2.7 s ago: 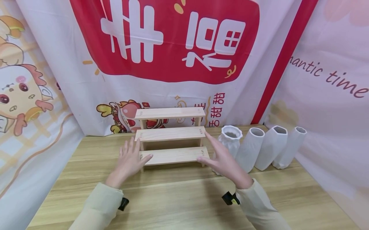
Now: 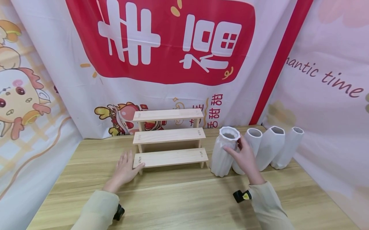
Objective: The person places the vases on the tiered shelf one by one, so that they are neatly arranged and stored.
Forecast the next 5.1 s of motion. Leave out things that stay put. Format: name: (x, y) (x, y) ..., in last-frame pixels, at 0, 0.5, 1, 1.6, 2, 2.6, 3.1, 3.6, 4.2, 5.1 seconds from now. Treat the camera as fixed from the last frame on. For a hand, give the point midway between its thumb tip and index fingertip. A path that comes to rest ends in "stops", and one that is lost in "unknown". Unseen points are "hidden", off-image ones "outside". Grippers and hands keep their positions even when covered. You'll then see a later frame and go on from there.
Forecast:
white ribbed vase with scalloped rim: (224, 153) (224, 152) (224, 152) (223, 152) (223, 152) (223, 152) (223, 151) (221, 146) (210, 143) (188, 142)
right hand: (226, 138) (224, 139) (224, 138) (224, 138) (224, 139) (225, 138) (225, 136) (223, 130) (211, 128) (187, 125)

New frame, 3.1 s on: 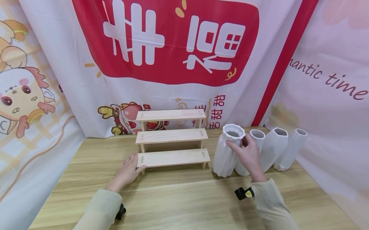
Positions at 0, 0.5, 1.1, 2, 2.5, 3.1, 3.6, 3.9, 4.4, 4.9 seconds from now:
white ribbed vase with scalloped rim: (227, 151) (225, 146) (214, 143) (193, 141) (180, 140) (170, 141) (163, 141) (160, 141) (156, 141) (155, 142)
right hand: (228, 137) (226, 131) (214, 128) (190, 126) (178, 124) (167, 125) (160, 125) (157, 125) (152, 126) (150, 125)

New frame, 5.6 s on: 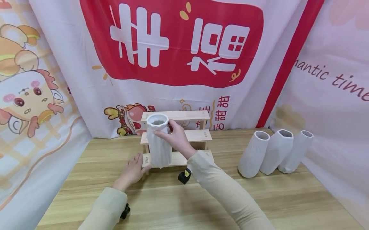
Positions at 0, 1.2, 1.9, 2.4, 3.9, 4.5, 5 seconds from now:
right hand: (155, 125) (157, 125) (171, 126) (179, 130) (214, 136) (231, 133) (250, 130)

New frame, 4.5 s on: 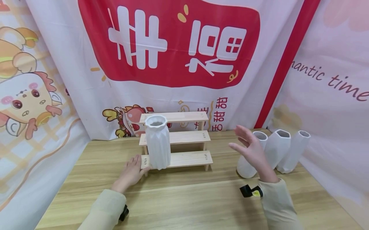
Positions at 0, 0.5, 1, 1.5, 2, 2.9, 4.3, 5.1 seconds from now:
white tapered vase with round mouth: (249, 158) (249, 158) (249, 158) (249, 158) (249, 158) (253, 155) (251, 156) (245, 151)
right hand: (229, 134) (248, 131) (256, 130) (260, 132) (260, 135) (255, 139) (253, 139) (246, 134)

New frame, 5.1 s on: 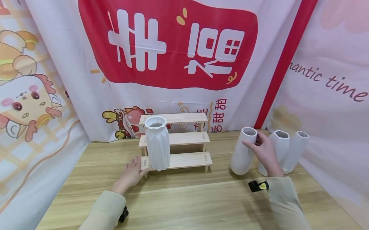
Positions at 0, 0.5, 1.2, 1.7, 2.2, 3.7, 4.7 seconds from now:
white tapered vase with round mouth: (243, 151) (237, 148) (224, 143) (214, 142) (204, 141) (193, 143) (192, 142)
right hand: (245, 135) (236, 131) (221, 126) (211, 126) (202, 125) (190, 127) (189, 126)

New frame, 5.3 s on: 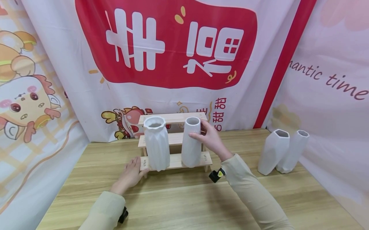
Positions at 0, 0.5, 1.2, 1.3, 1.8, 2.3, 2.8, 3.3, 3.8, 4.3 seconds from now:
right hand: (188, 126) (192, 125) (204, 123) (206, 123) (216, 122) (225, 122) (235, 124) (248, 123) (263, 123) (275, 124)

